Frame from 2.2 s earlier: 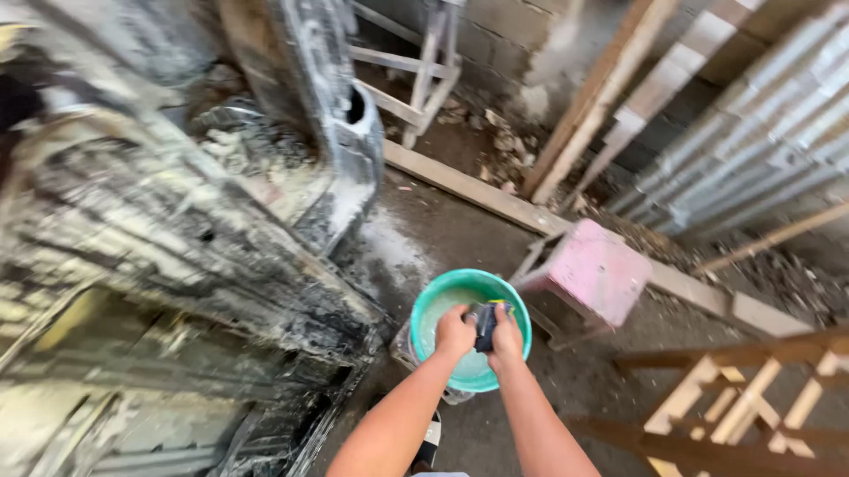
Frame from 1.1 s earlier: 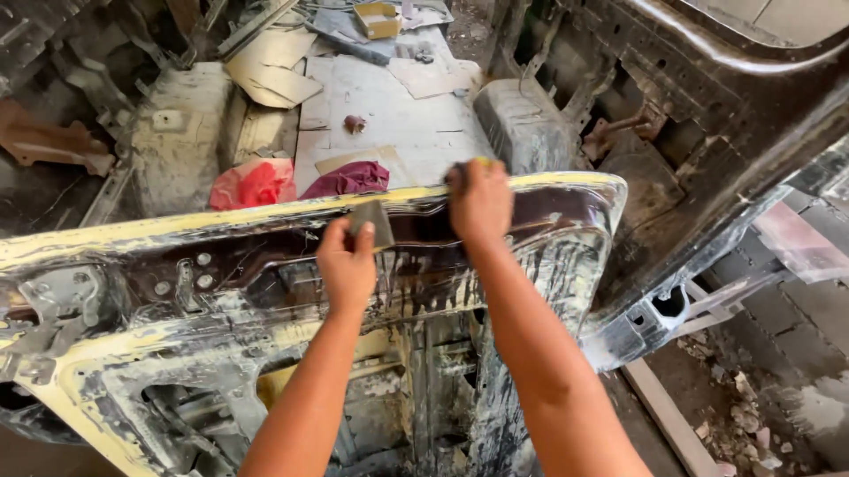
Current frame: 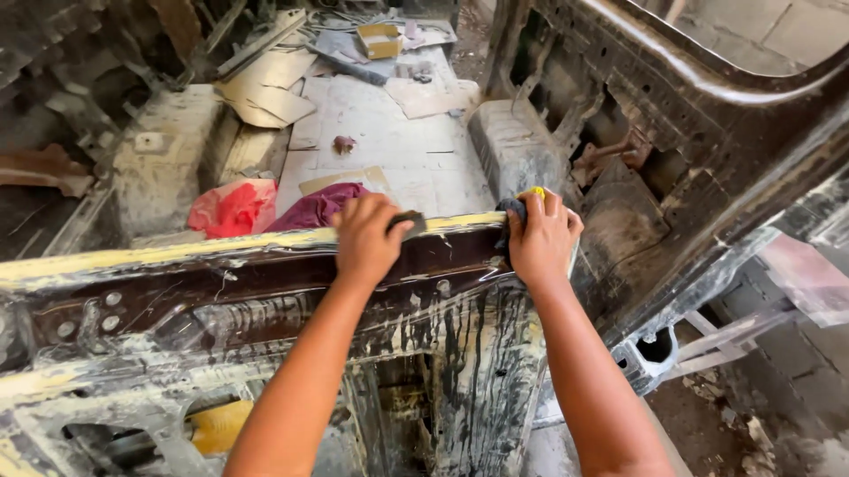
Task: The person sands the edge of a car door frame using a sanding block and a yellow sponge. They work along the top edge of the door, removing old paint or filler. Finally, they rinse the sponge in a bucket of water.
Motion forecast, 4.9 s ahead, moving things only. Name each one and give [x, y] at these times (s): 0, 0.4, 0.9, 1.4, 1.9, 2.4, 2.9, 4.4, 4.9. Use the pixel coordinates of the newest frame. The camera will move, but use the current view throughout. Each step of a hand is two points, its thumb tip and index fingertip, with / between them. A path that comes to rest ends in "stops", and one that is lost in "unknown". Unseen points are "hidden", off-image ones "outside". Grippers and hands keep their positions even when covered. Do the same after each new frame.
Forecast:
grey sanding block: [406, 224] [371, 228] [295, 239] [301, 246] [280, 247] [231, 254] [194, 255] [238, 246] [297, 238]
yellow and dark grey sponge: [523, 203] [516, 203] [411, 220] [360, 228] [309, 233] [306, 236] [309, 238] [318, 233] [324, 233]
left hand: [412, 225]/[396, 215] [380, 249]/[369, 235] [351, 276]/[309, 242] [341, 294]/[307, 251] [312, 296]/[290, 260] [277, 299]/[247, 255] [261, 303]/[222, 262] [300, 292]/[252, 258] [321, 298]/[301, 251]
right hand: [510, 209]/[521, 195] [506, 213]/[516, 198] [403, 231]/[410, 215] [348, 239]/[351, 227] [299, 246]/[302, 232] [297, 247]/[298, 235] [302, 247]/[304, 234] [310, 242]/[314, 229] [316, 240]/[320, 226]

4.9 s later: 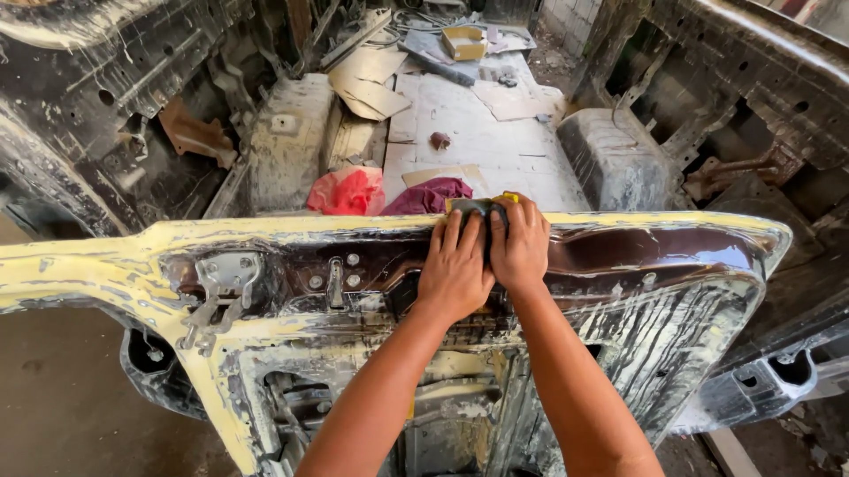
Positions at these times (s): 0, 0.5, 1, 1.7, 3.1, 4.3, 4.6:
grey sanding block: [467, 209] [465, 212] [424, 216] [429, 221] [372, 220] [410, 214] [334, 223]
yellow and dark grey sponge: [503, 205] [503, 206] [493, 208] [489, 209] [470, 212] [477, 211] [478, 211]
left hand: [486, 267]/[467, 221] [488, 268]/[471, 218] [459, 267]/[425, 218] [460, 271]/[428, 228] [421, 263]/[386, 228] [450, 265]/[408, 222] [390, 256]/[346, 227]
right hand: [496, 211]/[499, 198] [495, 211]/[497, 199] [485, 214]/[489, 202] [481, 215]/[485, 202] [467, 219]/[471, 205] [475, 223]/[481, 204] [474, 223]/[483, 203]

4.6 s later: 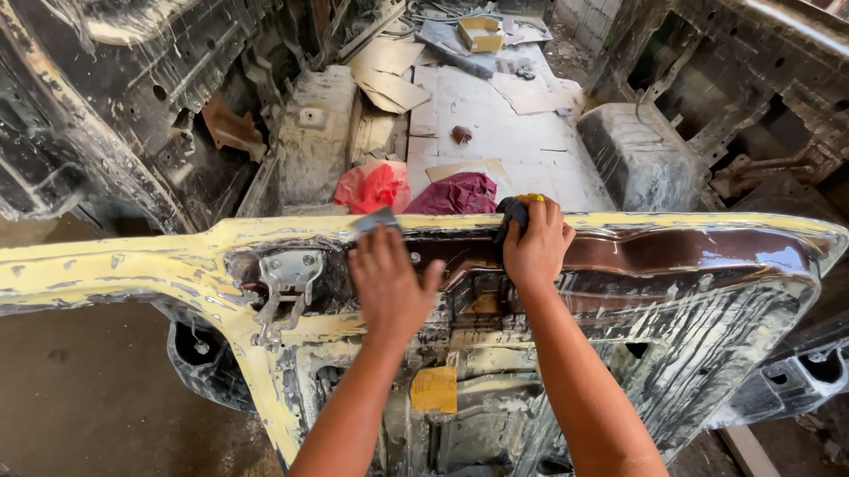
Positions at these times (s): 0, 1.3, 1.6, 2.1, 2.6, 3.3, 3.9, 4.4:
grey sanding block: [375, 223] [361, 224] [448, 218] [411, 220] [369, 221] [362, 232] [485, 217] [466, 205]
yellow and dark grey sponge: [519, 209] [517, 210] [514, 209] [519, 210] [518, 211] [402, 218] [533, 207] [533, 205]
left hand: [434, 256]/[386, 227] [411, 256]/[369, 230] [494, 271]/[461, 229] [456, 260]/[420, 226] [431, 263]/[397, 237] [401, 277]/[366, 241] [519, 270]/[486, 223] [511, 267]/[482, 223]
right hand: [514, 221]/[524, 201] [513, 223]/[521, 203] [512, 224]/[518, 204] [515, 222]/[522, 201] [515, 225]/[521, 202] [408, 246]/[394, 215] [534, 216]/[540, 194] [534, 215]/[537, 192]

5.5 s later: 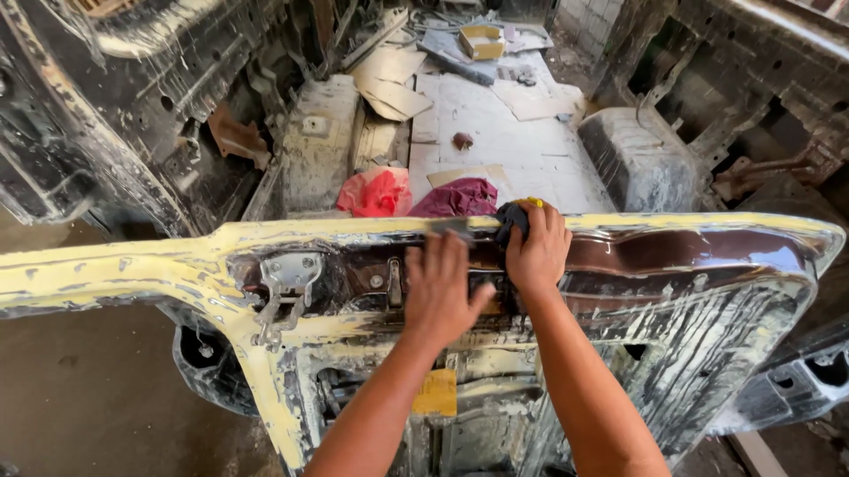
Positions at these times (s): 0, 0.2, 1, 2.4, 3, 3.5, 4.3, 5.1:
grey sanding block: [450, 232] [433, 243] [429, 256] [544, 212] [460, 219] [487, 218] [556, 201] [599, 210]
yellow and dark grey sponge: [517, 215] [519, 217] [433, 230] [415, 218] [417, 212] [448, 213] [445, 208] [436, 201]
left hand: [481, 271]/[439, 231] [459, 275]/[424, 245] [446, 270]/[413, 216] [425, 233]/[407, 214] [426, 224]/[407, 208] [451, 226]/[436, 209] [450, 218]/[432, 204] [442, 214]/[428, 191]
right hand: [517, 227]/[521, 203] [516, 229]/[521, 205] [435, 258]/[441, 210] [529, 233]/[539, 214] [433, 267]/[451, 216] [457, 271]/[470, 222] [501, 249]/[548, 195] [540, 262]/[571, 211]

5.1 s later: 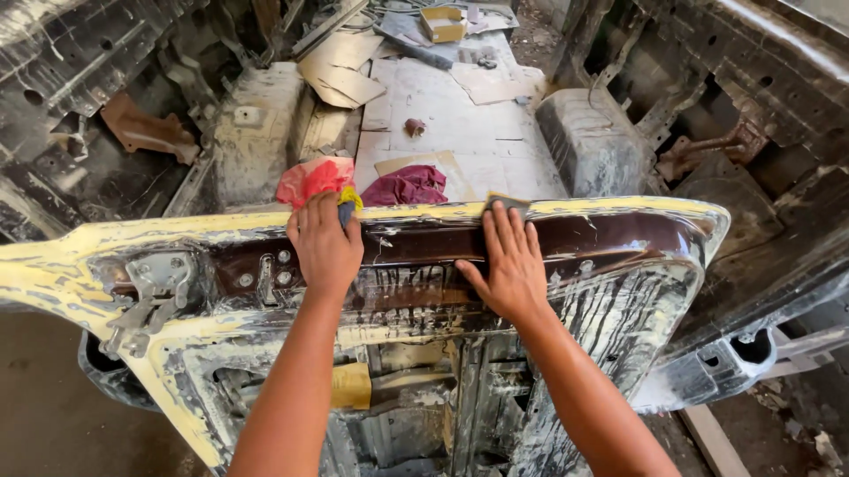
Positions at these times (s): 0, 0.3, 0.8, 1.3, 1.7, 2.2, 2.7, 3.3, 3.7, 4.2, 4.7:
grey sanding block: [508, 207] [381, 211] [376, 207] [449, 205] [582, 207] [603, 194] [577, 193] [575, 203] [599, 192] [614, 198] [637, 200]
yellow and dark grey sponge: [346, 204] [346, 206] [345, 207] [375, 214] [413, 212] [443, 200] [458, 210] [475, 219] [472, 218] [470, 220] [482, 216]
left hand: [354, 216]/[337, 194] [353, 215]/[335, 197] [351, 217]/[334, 198] [385, 224]/[363, 201] [423, 223]/[405, 197] [453, 209]/[434, 185] [454, 226]/[444, 206] [466, 238]/[472, 198] [465, 237]/[467, 197] [463, 238]/[463, 200] [502, 234]/[481, 197]
right hand: [454, 261]/[482, 209] [353, 281]/[366, 223] [356, 274]/[367, 213] [414, 269]/[449, 207] [517, 255]/[558, 207] [549, 237]/[584, 201] [524, 236]/[561, 198] [530, 248]/[566, 207] [544, 235]/[578, 199] [561, 232]/[591, 201] [596, 236]/[621, 206]

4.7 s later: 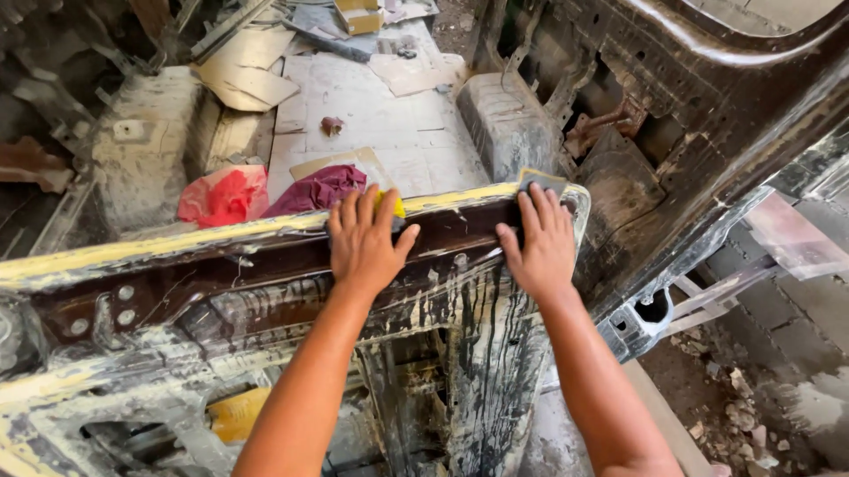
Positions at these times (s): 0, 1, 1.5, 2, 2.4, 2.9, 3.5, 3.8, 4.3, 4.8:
grey sanding block: [541, 184] [392, 184] [424, 197] [362, 216] [247, 220] [234, 219] [284, 209] [243, 216] [248, 211] [323, 206]
yellow and dark grey sponge: [391, 209] [257, 211] [235, 223] [188, 231] [182, 232] [183, 234] [181, 230] [188, 234] [185, 233] [181, 234]
left hand: [413, 226]/[389, 189] [267, 230]/[247, 195] [246, 241]/[223, 206] [198, 250]/[180, 215] [193, 253]/[175, 217] [193, 255]/[175, 218] [193, 253]/[174, 217] [195, 252]/[178, 218] [193, 253]/[176, 218] [191, 254]/[171, 218]
right hand: [505, 223]/[528, 191] [350, 241]/[380, 191] [372, 242]/[417, 196] [330, 269]/[355, 221] [229, 285]/[240, 228] [217, 282]/[234, 225] [256, 270]/[281, 215] [219, 274]/[238, 223] [222, 267]/[242, 219] [283, 271]/[310, 216]

